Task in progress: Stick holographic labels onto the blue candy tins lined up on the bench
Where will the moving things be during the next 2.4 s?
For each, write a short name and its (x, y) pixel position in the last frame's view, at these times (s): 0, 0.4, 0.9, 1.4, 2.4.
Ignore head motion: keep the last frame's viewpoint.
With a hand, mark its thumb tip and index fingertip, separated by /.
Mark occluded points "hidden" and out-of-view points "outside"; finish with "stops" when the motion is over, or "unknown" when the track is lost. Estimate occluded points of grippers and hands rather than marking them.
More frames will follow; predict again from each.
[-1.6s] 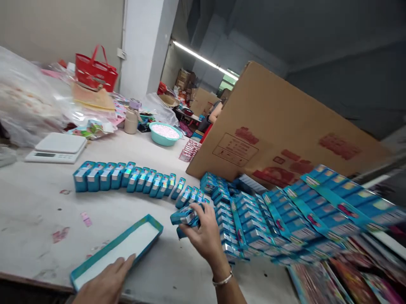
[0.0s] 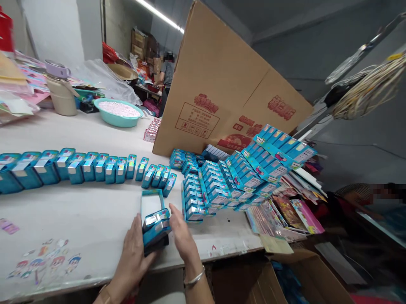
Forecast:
teal display tray with white bottom: (154, 213) (155, 213) (155, 217) (146, 226) (147, 222)
pair of blue candy tins: (157, 227) (162, 226) (159, 234) (152, 236) (152, 236)
left hand: (155, 245)/(141, 220) (151, 246)/(145, 222) (153, 246)/(150, 212) (131, 268)/(138, 218) (169, 192)/(146, 176)
right hand: (165, 219)/(168, 206) (160, 224)/(169, 209) (174, 232)/(166, 216) (179, 184)/(175, 165) (166, 156)/(157, 164)

